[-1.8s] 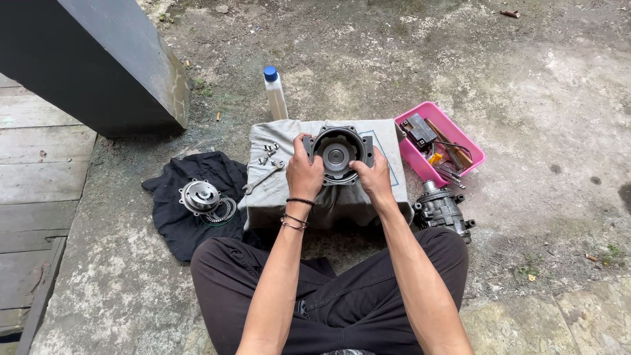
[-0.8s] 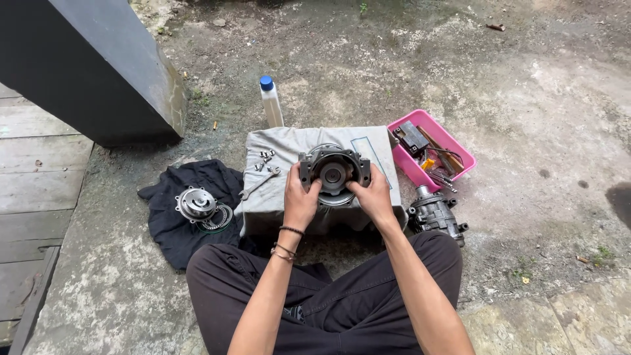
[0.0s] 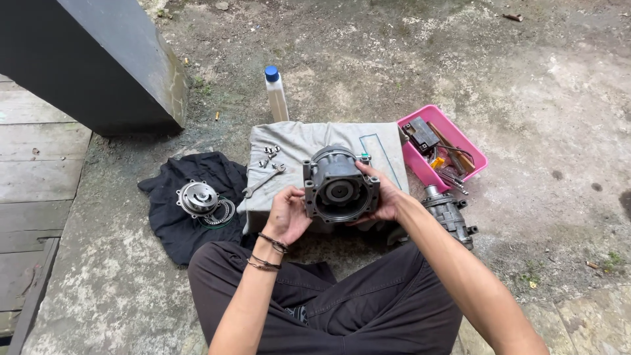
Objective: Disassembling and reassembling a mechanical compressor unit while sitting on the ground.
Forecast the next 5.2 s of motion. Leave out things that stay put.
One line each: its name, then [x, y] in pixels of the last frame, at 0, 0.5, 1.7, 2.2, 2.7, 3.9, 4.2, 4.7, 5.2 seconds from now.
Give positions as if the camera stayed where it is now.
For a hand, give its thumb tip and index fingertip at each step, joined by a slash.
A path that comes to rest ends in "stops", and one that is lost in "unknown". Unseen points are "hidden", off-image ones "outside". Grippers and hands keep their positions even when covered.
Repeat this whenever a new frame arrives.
silver compressor with green port caps: [340, 184] [335, 180] [329, 146] [333, 153] [331, 151] [325, 158] stops
open-ended steel wrench: [264, 179] [264, 179] [264, 179] [264, 179] [264, 179] [269, 186] [278, 180] [290, 169] [272, 168]
left hand: [303, 193]/[310, 188] [319, 186]/[313, 181] [334, 172]/[325, 158] [336, 182]/[318, 150] [330, 190]/[310, 155] [260, 199]/[260, 195] [267, 187]/[269, 190] [280, 177]/[281, 185] [287, 174]/[279, 166]
right hand: [358, 158]/[343, 186] [360, 185]/[358, 187] [340, 177]/[345, 148] [347, 183]/[351, 158] [358, 170]/[373, 128] [338, 150]/[338, 131] stops

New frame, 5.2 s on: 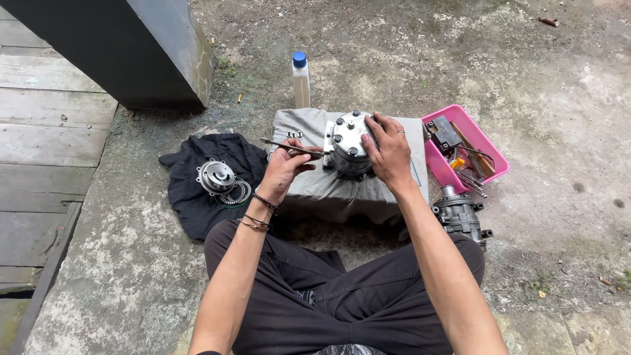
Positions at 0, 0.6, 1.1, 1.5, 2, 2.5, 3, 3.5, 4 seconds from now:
open-ended steel wrench: [293, 148] [304, 140] [314, 151] [324, 155] [303, 146] [306, 152] [306, 152] [311, 151] [321, 157]
left hand: [308, 155]/[300, 147] [309, 132]/[312, 129] [315, 142]/[316, 140] [331, 139]/[336, 137] [298, 143]/[297, 131] [308, 159]/[308, 145] [303, 157]/[307, 157] [312, 153]/[310, 152] [320, 161]/[317, 159]

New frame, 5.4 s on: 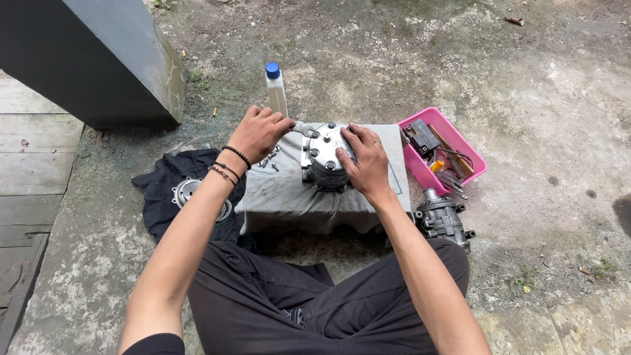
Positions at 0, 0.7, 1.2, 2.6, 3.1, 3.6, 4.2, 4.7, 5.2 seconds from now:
open-ended steel wrench: [294, 129] [293, 130] [295, 128] [285, 175] stops
hex key set in yellow holder: [446, 176] [446, 176] [446, 176] [446, 176] [446, 176] [451, 168] [468, 153] [467, 150] [463, 152]
left hand: [291, 129]/[285, 125] [294, 131]/[287, 127] [290, 131]/[284, 127] [460, 208]/[466, 198] [445, 181]/[439, 174] [441, 194]/[438, 178] stops
right hand: [337, 148]/[341, 130] [336, 149]/[339, 130] [335, 148]/[339, 129] [421, 203]/[436, 183] [441, 196]/[446, 174] [459, 185]/[457, 172] [480, 155]/[489, 149] [480, 152]/[496, 144] [486, 158]/[494, 144]

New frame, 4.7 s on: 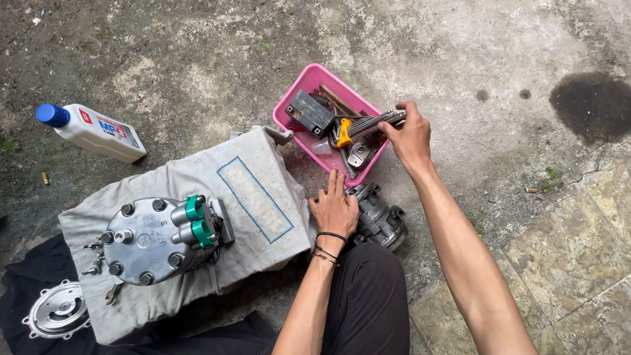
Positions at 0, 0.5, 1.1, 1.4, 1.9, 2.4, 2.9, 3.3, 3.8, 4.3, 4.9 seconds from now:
hex key set in yellow holder: [365, 126] [360, 130] [364, 125] [354, 110] stops
black-handled tool: hidden hidden hidden [362, 105] [374, 123] [369, 118] [375, 134] stops
left hand: [349, 201]/[343, 175] [349, 200]/[342, 174] [351, 199]/[343, 172] [352, 201]/[345, 174] [354, 201]/[346, 174] [355, 199]/[346, 171] [364, 200]/[343, 183] stops
right hand: [379, 127]/[396, 108] [389, 131]/[391, 113] [383, 144]/[375, 138] [376, 128]/[362, 112] [366, 158]/[376, 138] [373, 138]/[372, 132] [377, 158]/[381, 147] [373, 165]/[380, 158] [367, 160]/[368, 152] [359, 172]/[364, 149] [375, 134]/[371, 130]

